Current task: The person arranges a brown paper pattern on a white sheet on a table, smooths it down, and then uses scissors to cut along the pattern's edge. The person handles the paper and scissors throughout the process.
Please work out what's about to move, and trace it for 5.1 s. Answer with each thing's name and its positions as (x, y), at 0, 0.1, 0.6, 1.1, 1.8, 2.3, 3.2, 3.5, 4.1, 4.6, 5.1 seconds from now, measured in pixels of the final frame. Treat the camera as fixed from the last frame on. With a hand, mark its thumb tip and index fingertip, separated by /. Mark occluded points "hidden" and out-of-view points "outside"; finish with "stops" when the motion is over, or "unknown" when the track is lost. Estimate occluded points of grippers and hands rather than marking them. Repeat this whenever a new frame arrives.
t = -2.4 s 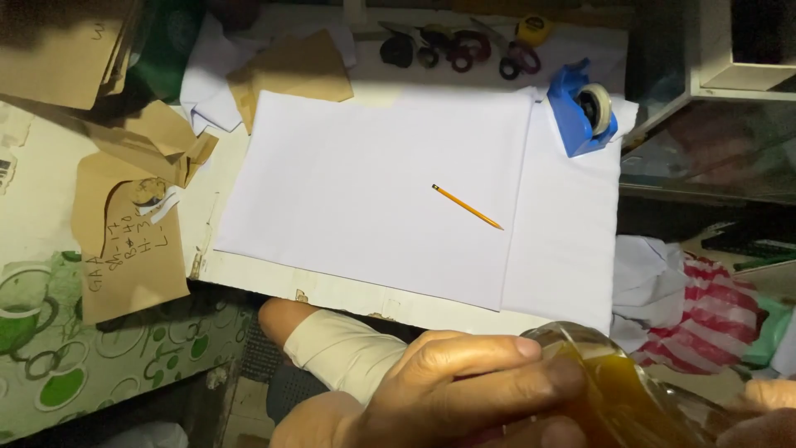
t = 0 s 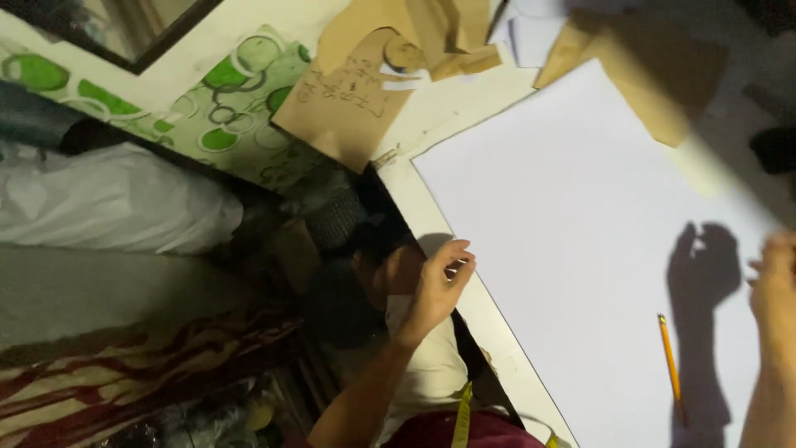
brown paper pattern: (637, 68) (637, 68) (641, 59) (727, 68) (616, 179) (541, 194) (519, 205) (521, 200) (516, 201) stops
folded stack of white fabric pieces: hidden hidden hidden hidden (702, 117) (702, 117) (670, 26) (605, 18) (587, 25) stops
small white fabric piece: hidden hidden hidden hidden (687, 213) (686, 209) (708, 117) (708, 117) (666, 76) (607, 21) (584, 55)
left hand: (469, 263)/(466, 244) (455, 259)/(453, 243) (398, 261)/(398, 251) (449, 229)/(449, 219) (601, 178)/(575, 181) (511, 201)/(513, 204) (481, 227)/(488, 224) (484, 221)/(495, 213) (480, 230)/(493, 232) (484, 224)/(498, 214) (489, 242)/(489, 237)

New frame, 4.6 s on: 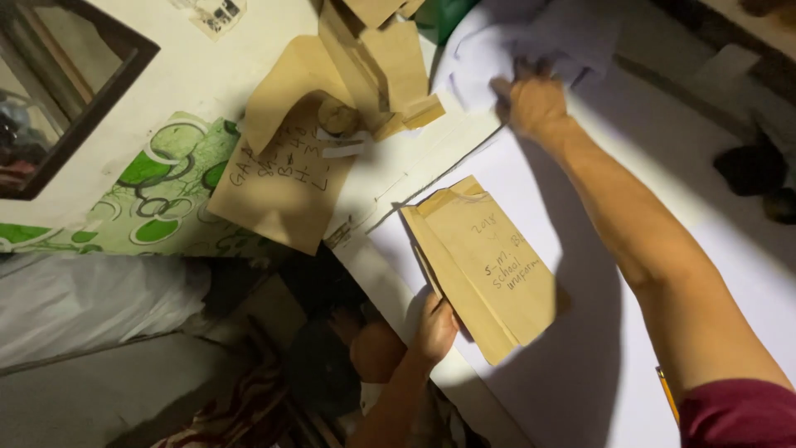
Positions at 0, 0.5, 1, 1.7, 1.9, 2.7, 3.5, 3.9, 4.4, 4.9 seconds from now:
brown paper pattern: (485, 268) (487, 266) (477, 260) (527, 319) (526, 326) (673, 416) (566, 367) (553, 349) (549, 345) (545, 343)
small white fabric piece: (547, 62) (530, 102) hidden hidden hidden hidden hidden hidden hidden hidden
left hand: (458, 291)/(471, 277) (468, 304)/(467, 298) (456, 275)/(460, 278) (456, 315)/(459, 291) (576, 370)/(578, 353) (538, 323)/(520, 296) (417, 246)/(412, 247) (394, 240)/(394, 242) (396, 233)/(390, 242) (381, 247)/(378, 261)
right hand: (495, 110)/(494, 83) (525, 128)/(541, 88) (521, 293)/(524, 286) (697, 356)/(734, 325) outside/(671, 402) unknown

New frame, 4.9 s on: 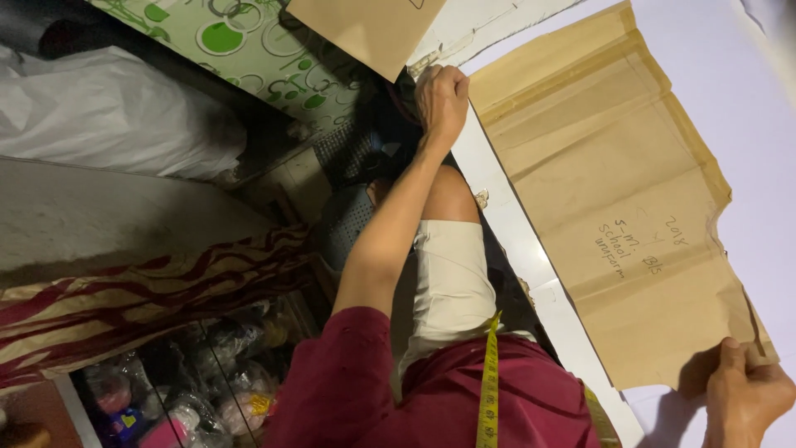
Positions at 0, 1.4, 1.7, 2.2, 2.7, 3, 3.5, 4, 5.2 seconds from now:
brown paper pattern: (612, 199) (601, 190) (596, 187) (583, 198) (563, 180) (563, 172) (560, 171) (558, 172) (610, 164)
left hand: (463, 79)/(458, 91) (449, 65)/(440, 65) (452, 65)/(448, 67) (442, 55)/(429, 58) (447, 45)/(442, 50) (444, 44)/(441, 50) (443, 44)/(438, 52) (447, 44)/(444, 50) (557, 97)/(565, 75)
right hand: (732, 340)/(726, 363) (730, 326)/(725, 361) (719, 319)/(719, 326) (723, 317)/(724, 349) (722, 309)/(723, 339) (717, 313)/(722, 344) (710, 315)/(720, 341) (712, 316)/(721, 342) (693, 320)/(730, 316)

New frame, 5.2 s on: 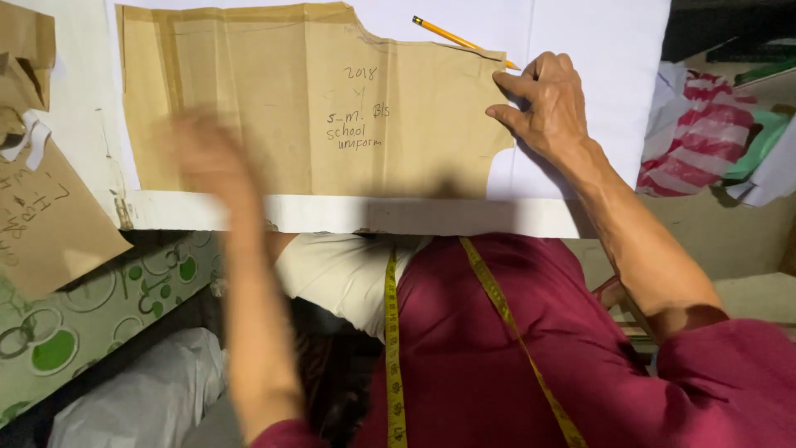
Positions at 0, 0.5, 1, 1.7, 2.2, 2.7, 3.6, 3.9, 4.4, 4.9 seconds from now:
yellow pencil: (460, 41) (458, 43) (470, 6) outside outside outside hidden hidden hidden hidden
dark metal ring weight: hidden hidden hidden outside hidden hidden hidden (476, 95) stops
left hand: (207, 139)/(182, 129) (492, 148)/(485, 97) (497, 145)/(489, 92) (480, 138)/(481, 87) (487, 142)/(473, 88) (482, 137)/(460, 91) (417, 164)/(388, 128) (340, 159)/(308, 129) (215, 164)/(175, 142) (198, 174)/(156, 151)
right hand: (488, 112)/(497, 80) (470, 50)/(487, 49) (505, 28)/(512, 39) (495, 15)/(514, 19) unknown

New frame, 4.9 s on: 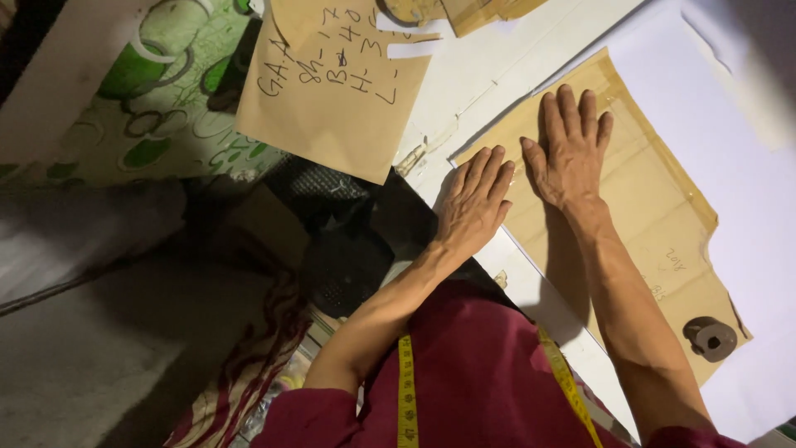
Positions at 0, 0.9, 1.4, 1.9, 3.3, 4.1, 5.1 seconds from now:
left hand: (510, 202)/(512, 164) (467, 168)/(460, 155) (459, 165)/(458, 157) (447, 171)/(452, 146) (453, 164)/(457, 147) (451, 161)/(453, 156) (419, 142)/(417, 148)
right hand: (521, 143)/(547, 96) (488, 148)/(547, 90) (488, 150)/(548, 91) (467, 156)/(536, 95) (467, 150)/(537, 94) (558, 214)/(601, 187) (665, 401)/(658, 413)

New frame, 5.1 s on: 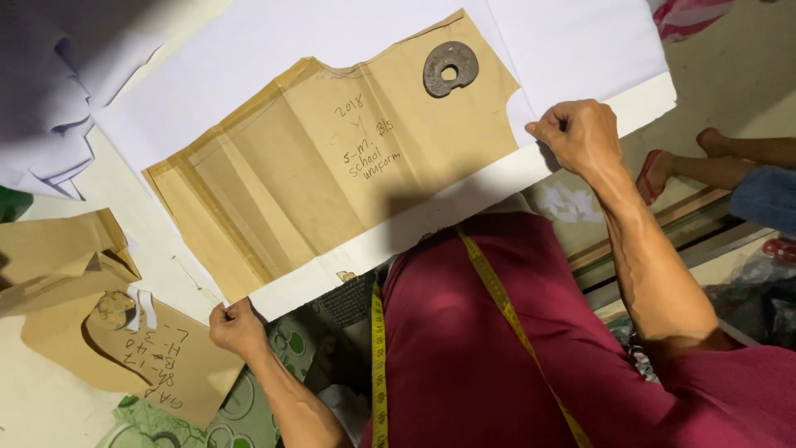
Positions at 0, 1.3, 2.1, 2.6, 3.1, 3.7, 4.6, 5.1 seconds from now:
dark metal ring weight: (450, 68) (444, 74) (376, 10) stops
large white fabric sheet: (298, 56) (298, 56) (298, 56) (300, 55) (302, 58) (300, 60) (295, 53) (284, 64)
right hand: (533, 125)/(546, 136) (451, 111)/(455, 53) (418, 12)/outside (533, 131)/(555, 136) (541, 123)/(557, 135) (543, 131)/(553, 137) (532, 128)/(536, 106) (535, 107)/(537, 79)

